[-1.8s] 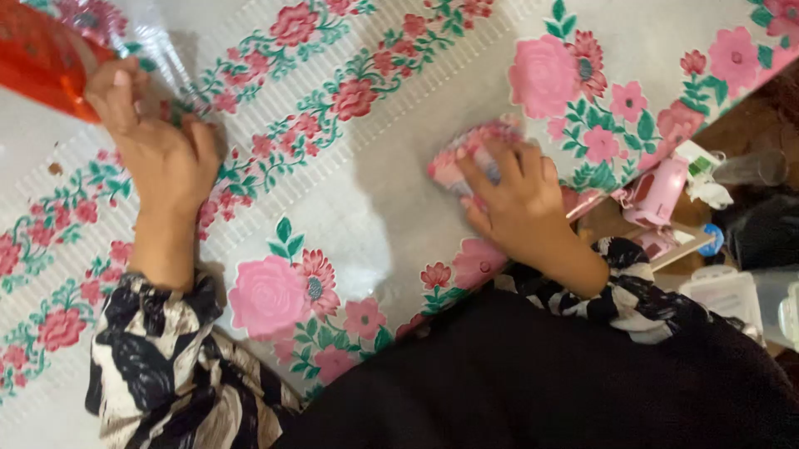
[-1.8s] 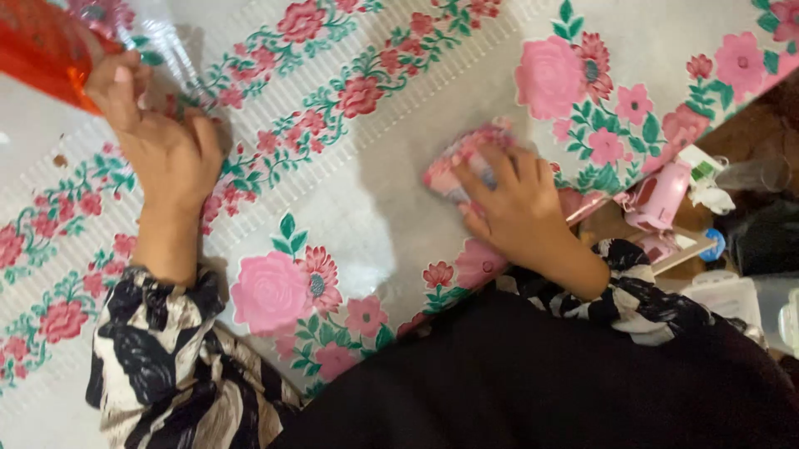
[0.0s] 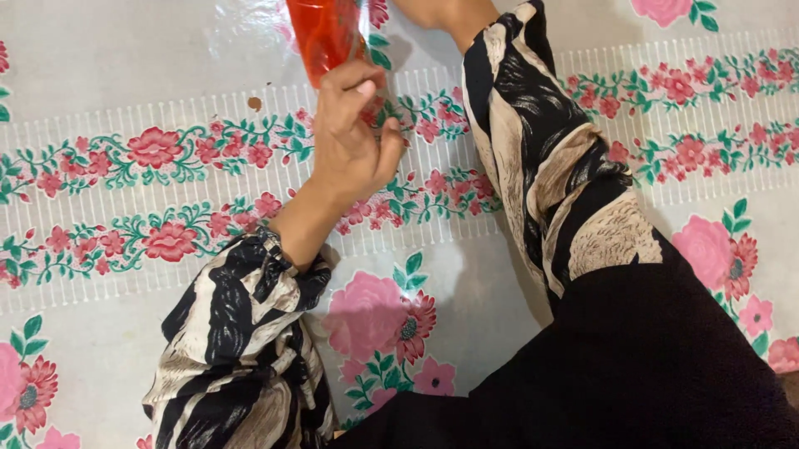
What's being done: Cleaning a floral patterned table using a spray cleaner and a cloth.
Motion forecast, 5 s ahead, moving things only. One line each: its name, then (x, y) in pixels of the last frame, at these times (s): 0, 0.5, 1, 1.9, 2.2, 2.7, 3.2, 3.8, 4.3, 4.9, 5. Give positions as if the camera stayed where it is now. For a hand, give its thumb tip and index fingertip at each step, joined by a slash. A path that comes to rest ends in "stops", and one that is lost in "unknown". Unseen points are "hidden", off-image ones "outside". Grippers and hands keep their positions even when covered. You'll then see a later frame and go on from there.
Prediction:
pink patterned cloth: hidden hidden hidden (440, 286) (446, 264) (387, 327) (162, 310) (211, 264) (367, 201) (117, 183) (121, 185)
left hand: (389, 115)/(366, 86) (381, 116)/(361, 79) (377, 114)/(365, 77) (451, 220)/(446, 174) (470, 302)/(462, 234) (420, 371)/(411, 294) (203, 315)/(145, 276) (270, 262)/(213, 222) (419, 226)/(379, 156) (162, 160)/(75, 157) (164, 158)/(80, 154)

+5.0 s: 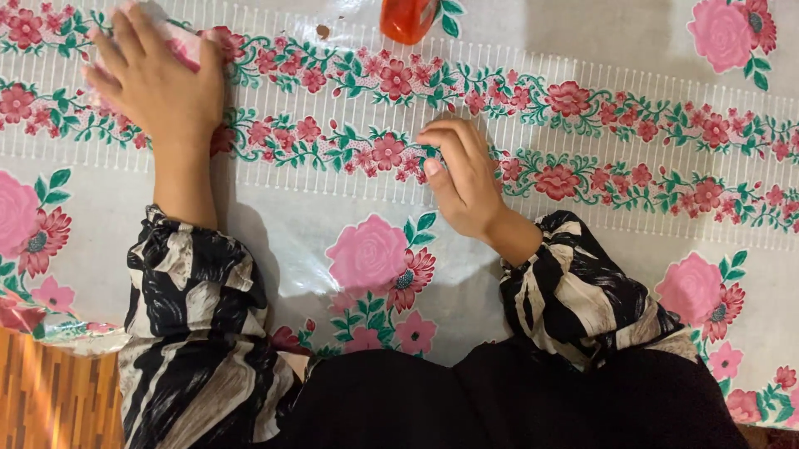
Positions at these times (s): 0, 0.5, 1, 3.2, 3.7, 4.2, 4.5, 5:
pink patterned cloth: (162, 52) (326, 89) (350, 99) (183, 47) (207, 57) (202, 55) (195, 52) (193, 49)
orange spray bottle: (408, 17) (408, 17) (408, 17) (408, 17) (469, 37) (520, 54) (548, 63) (644, 55)
left hand: (211, 35)/(127, 6) (378, 105)/(332, 33) (393, 136)/(375, 55) (230, 44)/outside (254, 53)/(184, 7) (250, 52)/(179, 5) (244, 48)/(172, 2) (244, 49)/outside
right hand: (429, 160)/(423, 139) (440, 153)/(427, 142) (444, 150)/(430, 143) unknown

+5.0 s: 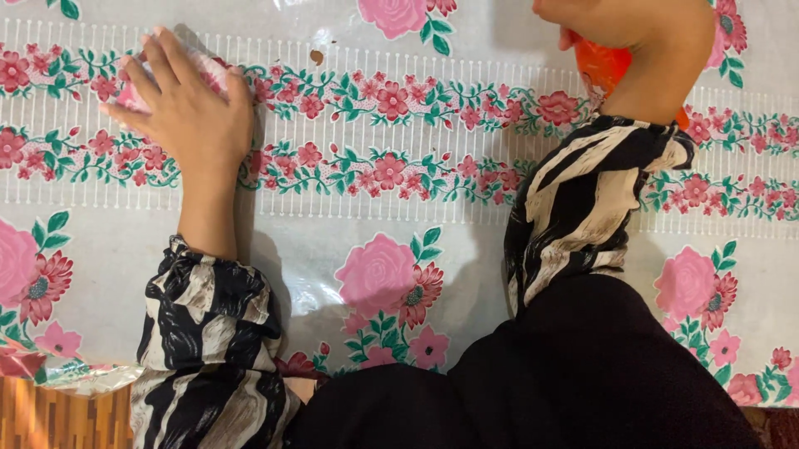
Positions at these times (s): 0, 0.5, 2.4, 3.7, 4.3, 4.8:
pink patterned cloth: (185, 77) (384, 112) outside hidden (475, 102) (164, 11)
orange spray bottle: (607, 65) (609, 71) (657, 110) (641, 103) (638, 97) (624, 105)
left hand: (235, 76)/(160, 31) (432, 154)/(425, 82) (538, 12)/outside unknown
right hand: (482, 27)/(483, 12) (544, 4)/outside (574, 40)/(586, 10) (554, 44)/(555, 20) (541, 47)/(538, 12) (525, 56)/(520, 19)

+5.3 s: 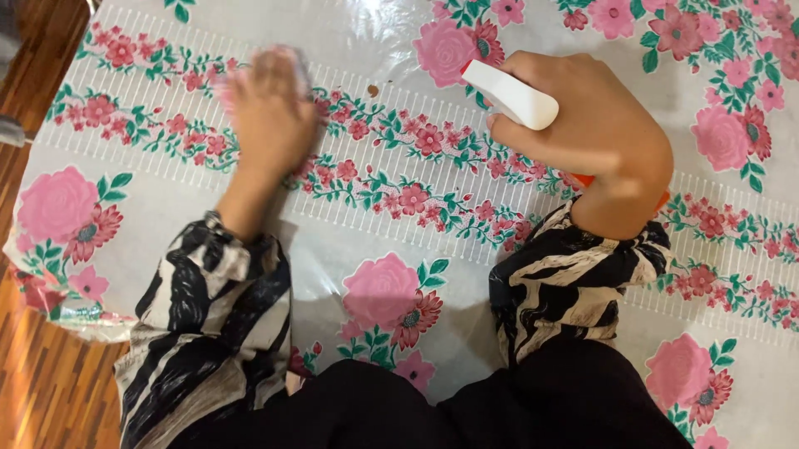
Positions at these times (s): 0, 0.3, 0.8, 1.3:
pink patterned cloth: (268, 81) (412, 205) (255, 159) (169, 205)
orange spray bottle: (583, 175) (563, 172) (535, 169) (473, 175)
left hand: (304, 101)/(282, 53) (426, 246)/(449, 194) (284, 171)/(286, 139) (211, 212)/(167, 174)
right hand: (498, 125)/(499, 95) (479, 141)/(473, 110) (452, 154)/(443, 123) (393, 178)/(378, 151)

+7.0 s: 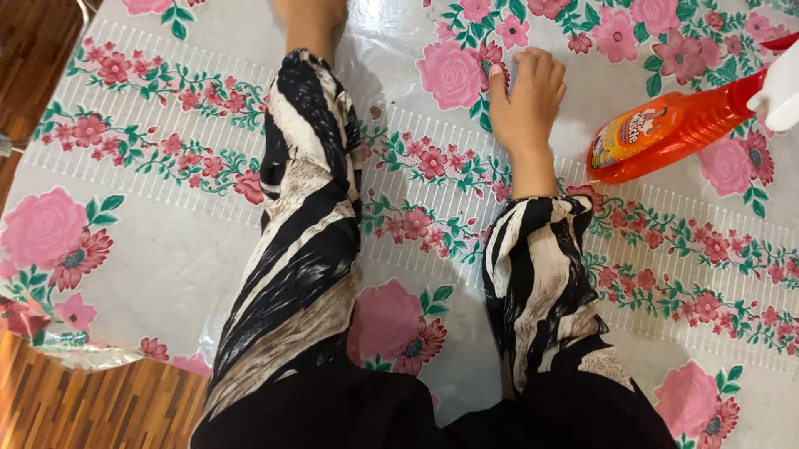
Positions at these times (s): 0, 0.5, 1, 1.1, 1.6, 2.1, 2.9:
pink patterned cloth: hidden hidden (221, 119) (206, 140) (177, 240) (401, 351) (142, 209)
right hand: (494, 70)/(515, 58) (489, 76)/(507, 63) (493, 75)/(496, 77) (494, 77)/(495, 80) (474, 244)/(488, 224) (474, 307)/(477, 293) (444, 355)/(443, 347)

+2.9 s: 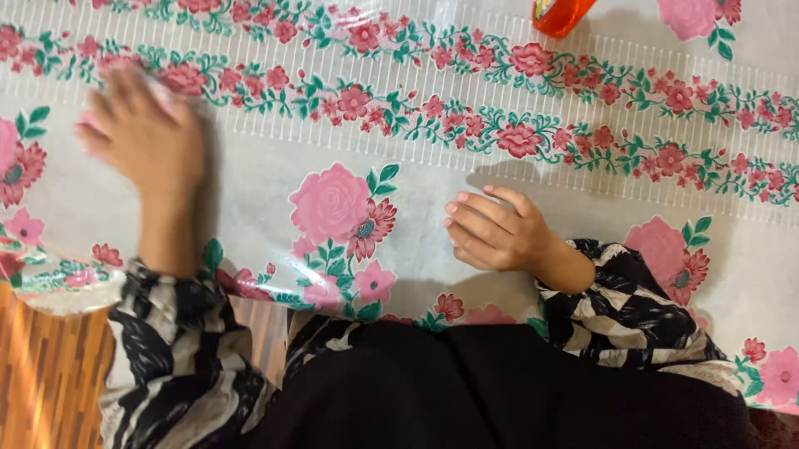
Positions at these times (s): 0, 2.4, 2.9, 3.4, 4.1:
pink patterned cloth: (135, 106) hidden hidden hidden outside
right hand: (455, 233)/(453, 223) (469, 238)/(464, 211) (473, 233)/(469, 207) (483, 226)/(481, 202) (503, 229)/(497, 202)

